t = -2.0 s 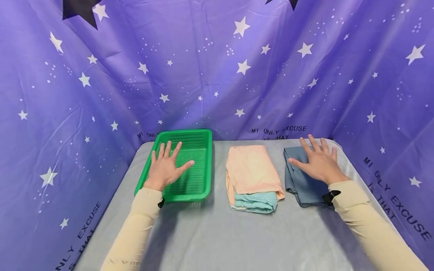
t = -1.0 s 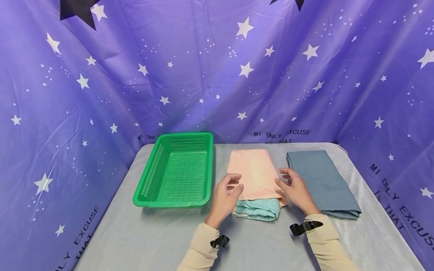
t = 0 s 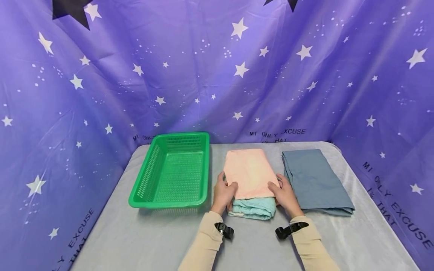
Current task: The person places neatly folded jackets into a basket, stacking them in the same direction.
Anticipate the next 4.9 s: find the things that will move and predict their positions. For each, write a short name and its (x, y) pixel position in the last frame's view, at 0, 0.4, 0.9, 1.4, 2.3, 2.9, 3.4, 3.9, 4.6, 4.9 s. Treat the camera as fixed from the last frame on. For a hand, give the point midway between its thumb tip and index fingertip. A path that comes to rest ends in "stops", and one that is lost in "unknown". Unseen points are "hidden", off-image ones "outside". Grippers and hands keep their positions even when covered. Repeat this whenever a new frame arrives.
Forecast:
folded peach and mint jacket: (250, 182) (250, 182) (251, 181) (251, 181) (253, 183) (249, 178) (241, 174) (229, 169) (206, 163) (195, 162)
left hand: (231, 177) (237, 179) (240, 180) (245, 178) (245, 174) (240, 170) (231, 165) (219, 161) (195, 155) (186, 154)
right hand: (277, 178) (273, 181) (272, 182) (271, 183) (275, 178) (273, 173) (264, 169) (252, 164) (227, 160) (218, 157)

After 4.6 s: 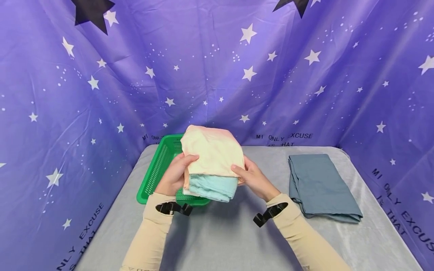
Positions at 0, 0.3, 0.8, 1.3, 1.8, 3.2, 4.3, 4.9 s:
folded peach and mint jacket: (212, 163) (202, 161) (191, 161) (186, 161) (186, 161) (183, 166) (185, 170) (186, 173)
left hand: (202, 155) (193, 154) (181, 157) (179, 157) (179, 157) (176, 165) (181, 165) (182, 170)
right hand: (233, 161) (224, 158) (210, 157) (204, 158) (203, 155) (199, 159) (197, 170) (195, 187)

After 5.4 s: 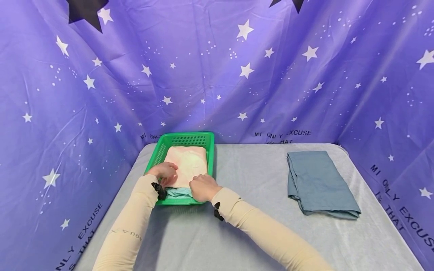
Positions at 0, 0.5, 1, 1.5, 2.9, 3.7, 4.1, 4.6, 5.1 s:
right hand: (196, 191) (196, 193) (192, 184) (233, 174) (353, 195) (361, 196) (358, 197) (354, 198) (349, 197)

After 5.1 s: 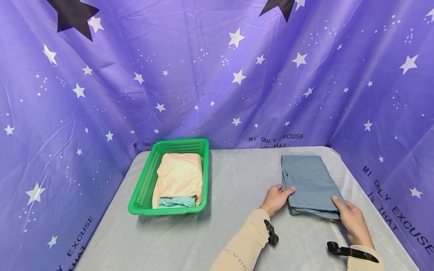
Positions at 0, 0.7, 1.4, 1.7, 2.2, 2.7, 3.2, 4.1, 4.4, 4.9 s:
folded blue-gray jacket: (311, 185) (308, 186) (305, 187) (303, 187) (300, 185) (295, 184) (288, 181) (271, 174) (265, 171) (258, 171)
left hand: (298, 191) (296, 190) (293, 191) (291, 188) (286, 186) (281, 184) (274, 180) (257, 172) (251, 169) (242, 168)
right hand: (343, 198) (336, 198) (331, 199) (331, 198) (327, 195) (322, 193) (315, 189) (298, 180) (292, 177) (284, 175)

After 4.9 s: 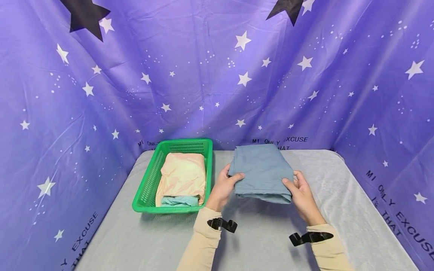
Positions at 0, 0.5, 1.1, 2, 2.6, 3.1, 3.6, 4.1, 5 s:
folded blue-gray jacket: (262, 172) (252, 172) (241, 170) (215, 165) (201, 162) (193, 161) (189, 163) (187, 165) (183, 169)
left hand: (246, 169) (237, 169) (225, 167) (199, 163) (185, 160) (178, 158) (175, 160) (171, 160) (169, 169)
right hand: (288, 177) (279, 174) (267, 171) (241, 167) (227, 163) (218, 165) (212, 165) (210, 167) (207, 171)

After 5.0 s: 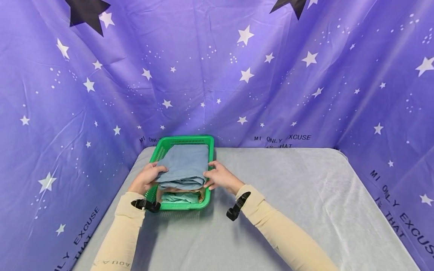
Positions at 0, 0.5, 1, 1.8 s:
left hand: (169, 166) (167, 166) (170, 168) (179, 176)
right hand: (208, 169) (205, 173) (203, 177) (198, 184)

